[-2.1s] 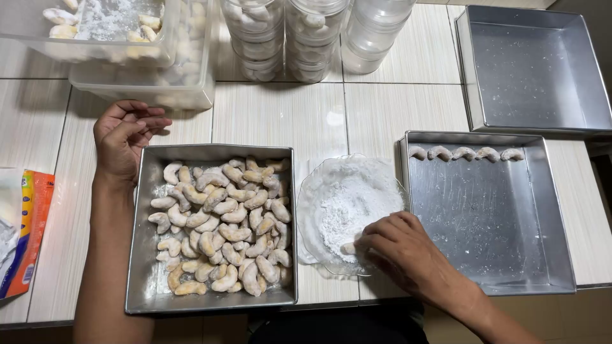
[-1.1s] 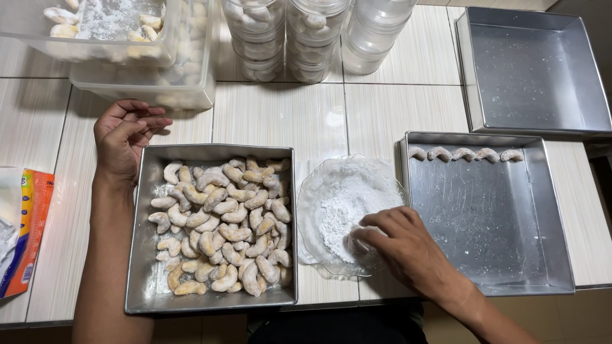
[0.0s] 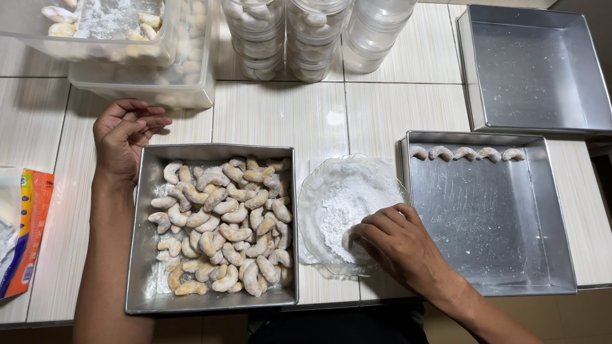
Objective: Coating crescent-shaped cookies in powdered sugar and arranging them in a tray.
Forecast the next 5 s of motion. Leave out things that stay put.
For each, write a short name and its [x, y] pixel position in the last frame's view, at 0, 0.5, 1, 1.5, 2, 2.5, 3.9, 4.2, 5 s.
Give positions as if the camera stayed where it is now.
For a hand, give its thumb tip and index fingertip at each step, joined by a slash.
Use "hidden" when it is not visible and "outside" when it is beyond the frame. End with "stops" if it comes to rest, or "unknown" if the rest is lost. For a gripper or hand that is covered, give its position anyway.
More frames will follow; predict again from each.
sugar-coated crescent cookie: [348, 240] [351, 243] [351, 240] [357, 230] [359, 227] [435, 159] [417, 163] [417, 162] [420, 168]
right hand: [362, 238]/[357, 233] [364, 239]/[362, 237] [366, 239]/[355, 236] [377, 228]/[358, 216] [378, 226]/[363, 217] [442, 164]/[445, 148] [422, 167]/[422, 151] [422, 171]/[424, 147] [432, 178]/[434, 157]

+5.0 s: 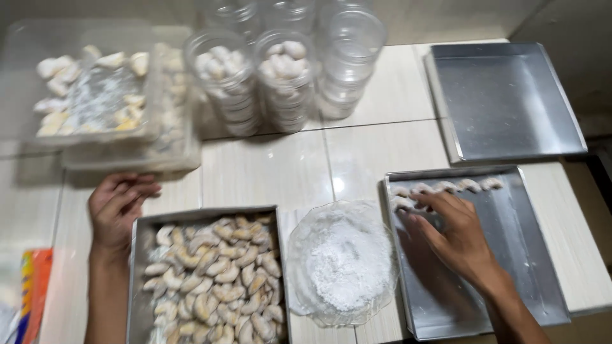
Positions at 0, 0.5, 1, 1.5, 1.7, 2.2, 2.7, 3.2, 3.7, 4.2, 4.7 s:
sugar-coated crescent cookie: hidden hidden hidden [193, 330] [202, 317] [339, 263] [353, 272] [349, 285] [345, 294] stops
right hand: [412, 220]/[412, 198] [325, 292]/[320, 287] [240, 310]/[198, 311] [199, 321]/[197, 324] [205, 323]/[208, 317] [354, 273]/[346, 267] [382, 279]/[357, 275] [349, 293]/[345, 282] [343, 301]/[340, 289] [358, 298]/[346, 292] [352, 296]/[344, 291]

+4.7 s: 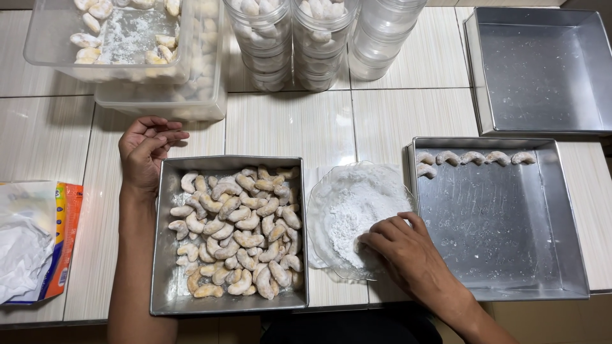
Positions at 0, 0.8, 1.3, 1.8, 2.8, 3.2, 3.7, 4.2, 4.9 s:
sugar-coated crescent cookie: [361, 247] [358, 246] [360, 244] [362, 242] [373, 237] [368, 239] [359, 242] stops
right hand: [370, 248]/[362, 244] [364, 248]/[357, 245] [366, 248]/[359, 242] [376, 248]/[367, 238] [389, 241]/[378, 231] [380, 239]/[371, 232] [369, 248]/[361, 236] [371, 244]/[361, 232] [386, 250]/[366, 236]

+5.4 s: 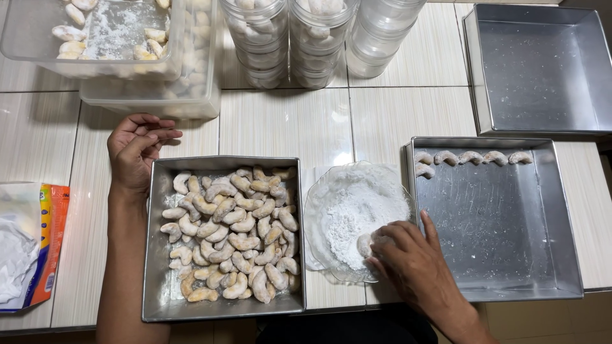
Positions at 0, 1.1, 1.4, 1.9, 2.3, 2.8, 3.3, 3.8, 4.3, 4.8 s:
sugar-coated crescent cookie: [364, 246] [355, 251] [352, 249] [361, 247] [365, 241] [359, 242] [448, 179] [450, 169] stops
right hand: [372, 263]/[370, 245] [377, 258]/[355, 245] [369, 253]/[353, 244] [376, 248]/[363, 239] [383, 240]/[369, 231] [376, 240]/[363, 227] [458, 185]/[459, 171] [456, 175]/[459, 162] [457, 173]/[457, 162] [456, 171]/[462, 153]

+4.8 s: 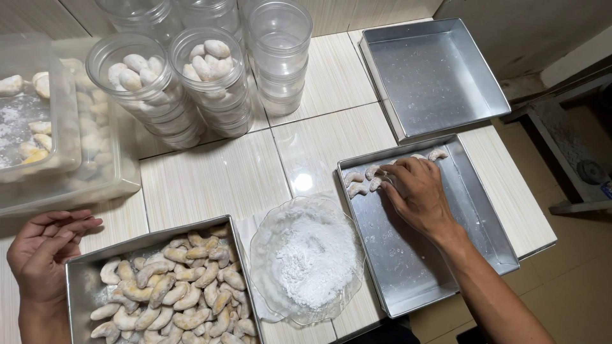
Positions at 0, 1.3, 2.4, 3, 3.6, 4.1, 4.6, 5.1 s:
sugar-coated crescent cookie: hidden hidden [211, 311] [216, 306] [318, 268] [315, 271] [299, 293] [319, 290]
right hand: [382, 186]/[382, 168] [317, 275]/[310, 274] [230, 317]/[226, 311] [234, 309]/[225, 304] [333, 270]/[314, 268] [332, 272]/[319, 271] [311, 295]/[300, 291] [335, 284]/[315, 287]

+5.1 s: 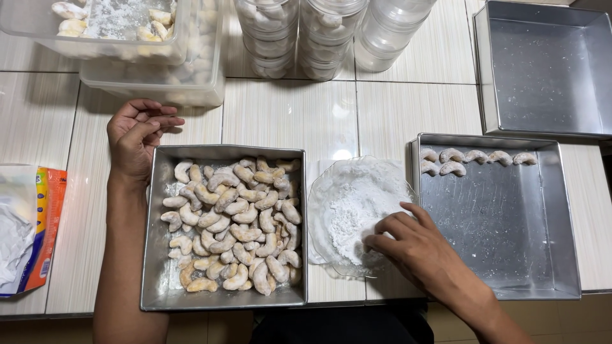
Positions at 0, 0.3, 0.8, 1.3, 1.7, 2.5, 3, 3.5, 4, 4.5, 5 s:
right hand: [385, 246]/[365, 242] [373, 251]/[362, 249] [370, 251]/[353, 248] [368, 249]/[357, 246] [372, 246]/[356, 243] [379, 253]/[376, 241] [377, 257]/[368, 239] [396, 246]/[382, 233] [375, 250]/[367, 241] [368, 247]/[364, 239] [385, 244]/[368, 232]

